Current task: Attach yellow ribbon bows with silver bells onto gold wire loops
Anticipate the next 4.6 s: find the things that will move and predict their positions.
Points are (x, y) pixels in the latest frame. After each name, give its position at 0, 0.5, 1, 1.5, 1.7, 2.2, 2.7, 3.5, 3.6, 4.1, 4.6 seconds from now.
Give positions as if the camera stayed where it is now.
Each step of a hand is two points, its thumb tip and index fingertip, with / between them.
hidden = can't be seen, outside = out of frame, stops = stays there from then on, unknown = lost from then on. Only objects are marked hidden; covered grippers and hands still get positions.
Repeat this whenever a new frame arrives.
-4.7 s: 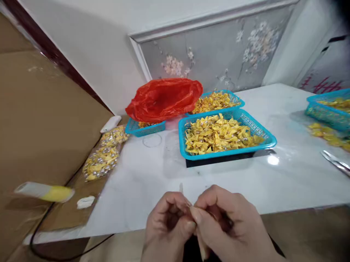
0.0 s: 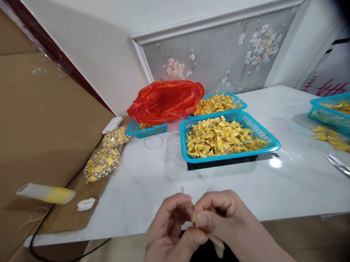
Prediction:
thin yellow thread: (195, 218) (195, 217) (192, 216) (187, 203) (189, 202) (189, 188) (170, 148) (192, 112) (196, 113) (206, 116) (215, 120)
left hand: (204, 223)/(188, 202) (188, 212)/(195, 221) (190, 205)/(190, 224) (193, 200)/(188, 204) (194, 197)/(190, 207) (181, 183)/(187, 199) (136, 192)/(127, 195) (107, 198)/(117, 193) (109, 197)/(118, 193) (117, 193)/(125, 191) (137, 182)/(142, 184)
right hand: (191, 215)/(198, 231) (191, 218)/(202, 230) (188, 214)/(198, 234) (208, 207)/(185, 207) (205, 207)/(189, 212) (196, 176)/(196, 182) (231, 73)/(228, 81) outside outside (305, 6)/outside unknown

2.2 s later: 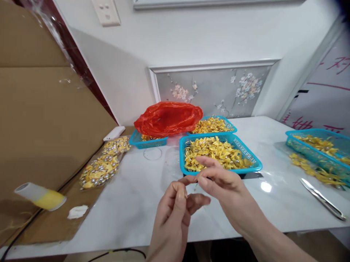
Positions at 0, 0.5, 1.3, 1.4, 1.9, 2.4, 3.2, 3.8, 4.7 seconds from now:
thin yellow thread: (191, 190) (182, 156) (197, 132) (200, 133) (207, 136) (213, 140) (185, 200) (187, 197) (189, 198)
sewing needle: (196, 185) hidden hidden hidden hidden hidden hidden (197, 196) hidden
left hand: (186, 185)/(189, 199) (155, 186)/(145, 190) (135, 187)/(136, 188) (136, 187)/(137, 188) (142, 185)/(142, 187) (155, 179)/(154, 184) (182, 188)/(186, 199) (169, 190)/(174, 197) (185, 198)/(185, 213)
right hand: (198, 181)/(197, 186) (224, 112)/(222, 116) (253, 70)/(255, 67) (258, 70)/(261, 67) (270, 76)/(278, 71) unknown

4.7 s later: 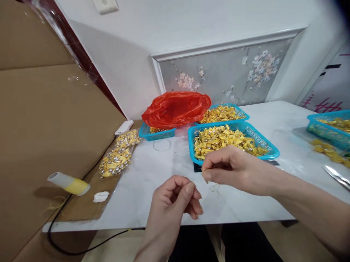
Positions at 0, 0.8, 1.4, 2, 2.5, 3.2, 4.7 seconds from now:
thin yellow thread: (200, 182) (188, 188) (194, 196) (192, 189) (191, 193) (198, 188) (197, 181)
sewing needle: hidden hidden (192, 189) (197, 175) (202, 173) (209, 169) (206, 174)
left hand: (197, 182)/(197, 196) (177, 179)/(178, 185) (201, 201)/(206, 212) (193, 191)/(188, 197) (189, 195)/(178, 200) (189, 196)/(180, 199) (192, 187)/(192, 198)
right hand: (204, 178)/(212, 186) (200, 191)/(203, 203) (199, 184)/(199, 197) (201, 185)/(197, 193) (201, 190)/(199, 202) (214, 177)/(210, 186) (213, 169)/(212, 180)

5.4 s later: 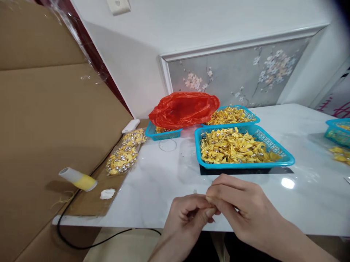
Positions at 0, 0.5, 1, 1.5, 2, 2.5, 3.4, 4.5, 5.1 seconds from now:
thin yellow thread: (209, 207) (202, 200) (202, 199) (208, 195) (210, 194) (208, 193) (217, 209) (211, 203) (203, 199)
sewing needle: hidden hidden (211, 181) (219, 174) (221, 175) (224, 174) hidden hidden (210, 181)
left hand: (217, 209)/(224, 220) (210, 198)/(205, 206) (205, 198)/(191, 203) (204, 199)/(187, 202) (198, 199)/(201, 199) (191, 198)/(200, 200) (224, 222)/(229, 227) (213, 207)/(213, 213) (208, 202)/(196, 208)
right hand: (217, 196)/(212, 209) (216, 195)/(207, 205) (216, 194)/(211, 207) (225, 187)/(220, 197) (228, 188)/(222, 198) (230, 187)/(226, 197) (222, 197)/(221, 215) (221, 195)/(215, 209) (218, 192)/(214, 206)

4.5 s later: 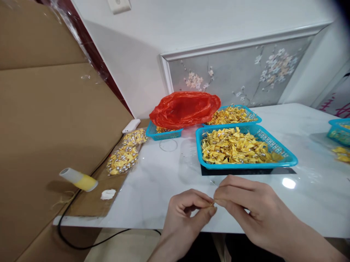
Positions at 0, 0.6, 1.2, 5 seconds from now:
thin yellow thread: (213, 204) (205, 200) (214, 203) (236, 188)
left hand: (216, 208)/(216, 215) (211, 203)/(199, 209) (211, 208)/(196, 210) unknown
right hand: (224, 197)/(218, 210) (221, 193)/(216, 207) (233, 198)/(227, 210) outside

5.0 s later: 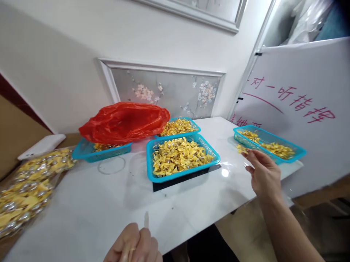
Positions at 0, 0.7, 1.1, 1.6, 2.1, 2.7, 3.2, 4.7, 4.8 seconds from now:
thin yellow thread: (189, 203) (201, 193) (180, 210) (168, 219) (146, 240) (145, 226) (152, 224) (151, 253) (151, 252)
sewing needle: hidden hidden hidden hidden hidden (154, 201) (160, 197) hidden hidden
right hand: (246, 151)/(247, 151) (215, 176)/(208, 174) (180, 214)/(174, 213) (179, 215)/(175, 229) (167, 232)/(165, 237) (158, 212)/(150, 227) (164, 208)/(158, 221) (159, 236)/outside (158, 236)/outside

